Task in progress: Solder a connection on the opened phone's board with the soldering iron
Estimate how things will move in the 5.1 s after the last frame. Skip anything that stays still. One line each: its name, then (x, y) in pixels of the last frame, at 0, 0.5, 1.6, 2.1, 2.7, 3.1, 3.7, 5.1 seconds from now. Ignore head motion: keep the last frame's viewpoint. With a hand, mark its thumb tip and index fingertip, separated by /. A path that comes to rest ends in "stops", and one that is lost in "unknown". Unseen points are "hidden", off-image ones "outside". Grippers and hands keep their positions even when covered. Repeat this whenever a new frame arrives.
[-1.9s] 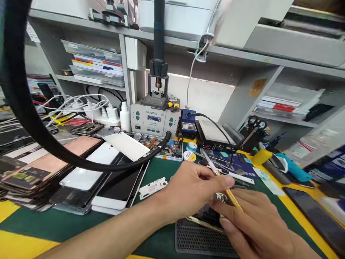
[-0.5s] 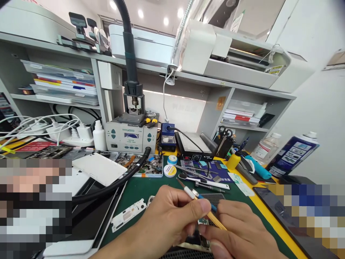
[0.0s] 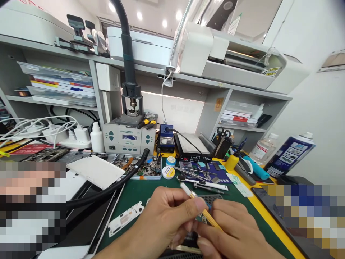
gold-handled craft knife: (206, 213) (198, 205) (202, 213) (251, 182) (216, 175) (212, 195) (222, 164) (255, 118)
blue-handled brush: (202, 200) (202, 200) (202, 200) (202, 200) (202, 200) (211, 206) (221, 169) (240, 124)
opened white phone with black battery: (188, 241) (183, 236) (196, 231) (196, 231) (182, 227) (182, 226) (177, 231) hidden
left hand: (206, 195)/(192, 223) (201, 193)/(192, 215) (198, 190)/(185, 215) (190, 179)/(188, 194) (179, 216)/(180, 214) (181, 232)/(182, 208) (181, 249)/(181, 214) unknown
right hand: (201, 234)/(195, 232) (194, 235)/(181, 224) (211, 229)/(196, 221) (248, 171)/(235, 183) (209, 178)/(222, 193) (217, 212)/(222, 211) (220, 171)/(227, 176) (244, 118)/(243, 119)

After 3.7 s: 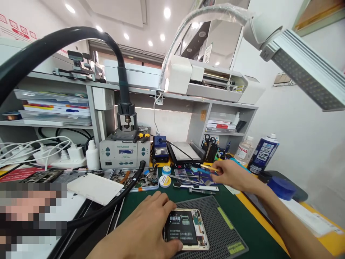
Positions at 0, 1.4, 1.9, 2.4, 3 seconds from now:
gold-handled craft knife: (210, 168) (232, 126) (225, 129) (215, 130) (219, 133)
blue-handled brush: (210, 172) (221, 132) (218, 135) (212, 139) hidden
opened white phone with black battery: (177, 229) hidden hidden (181, 219) (179, 232)
right hand: (210, 174)/(216, 177) (224, 127)/(223, 127) (219, 131)/(219, 130) (211, 134)/(213, 132) (214, 134)/(216, 132)

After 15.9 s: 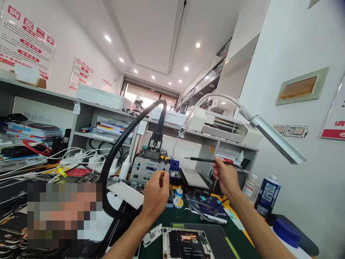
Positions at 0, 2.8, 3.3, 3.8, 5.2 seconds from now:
gold-handled craft knife: (162, 178) hidden hidden (185, 218) (185, 212)
black soldering iron: (205, 160) (215, 215) stops
right hand: (210, 157)/(208, 157) (213, 198)/(216, 211) (211, 200)/(215, 210) (211, 202)/(215, 212) (212, 199)/(215, 208)

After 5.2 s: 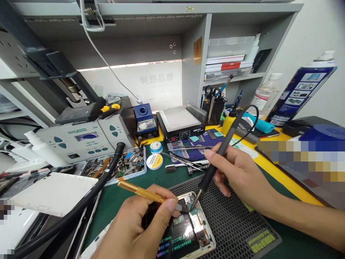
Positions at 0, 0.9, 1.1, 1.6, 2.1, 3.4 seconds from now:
gold-handled craft knife: (150, 195) (151, 192) (154, 181) (160, 175) stops
black soldering iron: (217, 160) (217, 159) (217, 157) (212, 157) stops
left hand: (175, 198)/(178, 212) (176, 195)/(179, 208) (179, 185)/(180, 193) (178, 179)/(177, 197) (179, 181)/(178, 198) (178, 181)/(176, 200)
right hand: (204, 149)/(212, 161) (205, 150)/(212, 162) (206, 145)/(211, 160) (197, 155)/(207, 163) (197, 160)/(206, 165) (196, 161)/(206, 168)

